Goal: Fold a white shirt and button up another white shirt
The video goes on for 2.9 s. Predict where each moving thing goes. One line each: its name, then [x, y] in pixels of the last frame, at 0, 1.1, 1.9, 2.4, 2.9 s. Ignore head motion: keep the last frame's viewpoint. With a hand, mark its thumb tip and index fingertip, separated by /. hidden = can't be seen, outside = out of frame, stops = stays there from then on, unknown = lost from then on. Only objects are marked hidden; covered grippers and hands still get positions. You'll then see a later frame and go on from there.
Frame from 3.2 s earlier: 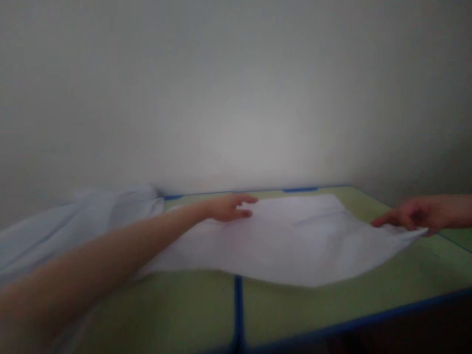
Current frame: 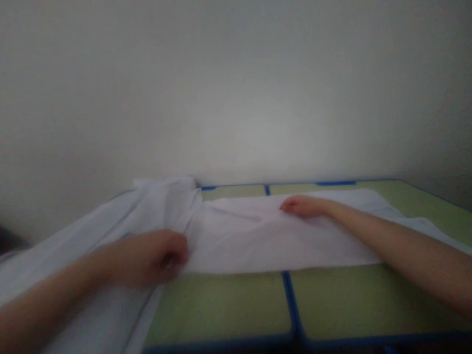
white shirt: [284, 236] [279, 240] [288, 235] [294, 232] [294, 233]
left hand: [181, 266]/[183, 265] [240, 242]/[243, 209] [240, 241]/[244, 210] [279, 216]/[277, 202] [295, 209]/[285, 210]
right hand: [284, 214]/[285, 217] [276, 237]/[266, 211] [372, 206]/[363, 201] [410, 231]/[403, 228] [403, 217]/[402, 215]

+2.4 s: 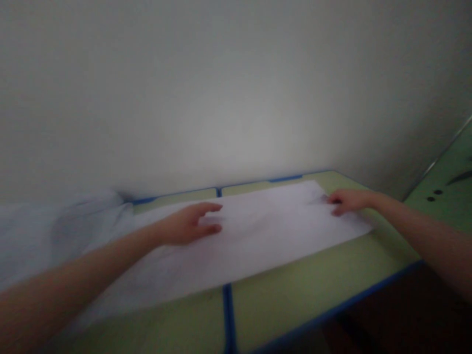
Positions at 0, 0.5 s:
left hand: [216, 228]/[219, 209] [235, 215]/[229, 216]
right hand: [336, 216]/[332, 214] [331, 205]/[331, 202]

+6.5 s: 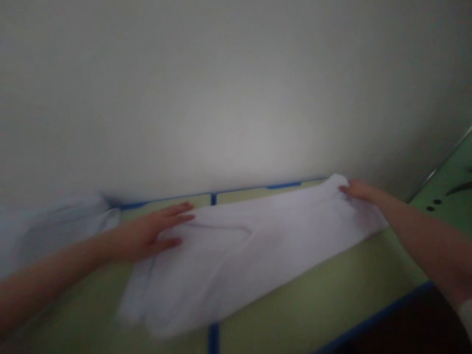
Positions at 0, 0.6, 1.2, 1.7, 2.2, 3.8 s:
white shirt: [247, 251] [255, 264] [233, 270] [211, 277] [214, 275] [193, 302]
left hand: [178, 241]/[195, 219] [271, 251]/[278, 235] unknown
right hand: [340, 188]/[346, 188] [288, 158]/[295, 142] unknown

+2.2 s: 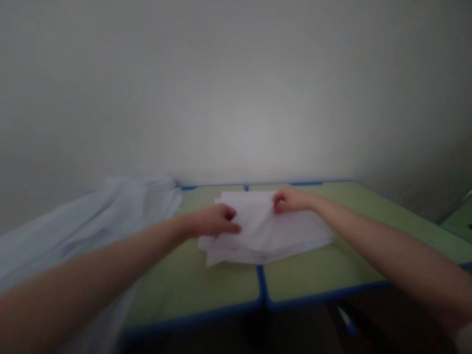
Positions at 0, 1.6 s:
white shirt: [262, 228] [253, 236]
left hand: [239, 231]/[233, 232] [196, 300]/[217, 268]
right hand: [276, 215]/[273, 209] [310, 248]/[292, 238]

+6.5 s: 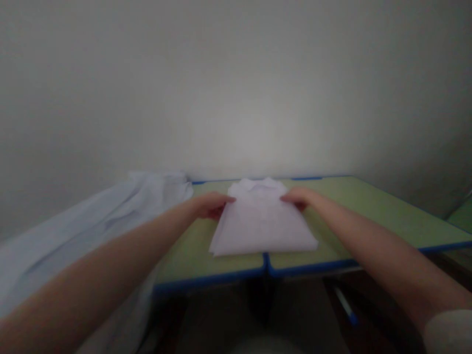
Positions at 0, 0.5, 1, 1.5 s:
left hand: [236, 202]/[233, 206] [236, 214]/[238, 218] [241, 229]/[243, 228] [224, 270]/[219, 266]

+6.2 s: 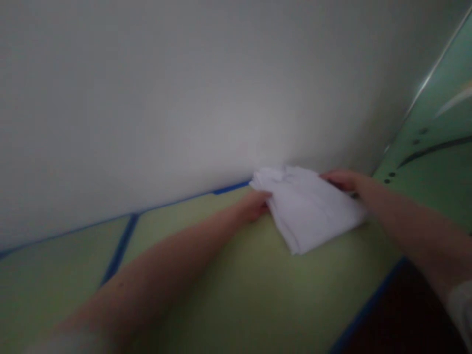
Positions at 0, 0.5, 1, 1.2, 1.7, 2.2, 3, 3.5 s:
white shirt: [310, 206] [312, 210] [314, 216] [314, 212] [310, 205] [298, 222] [308, 248] [308, 248]

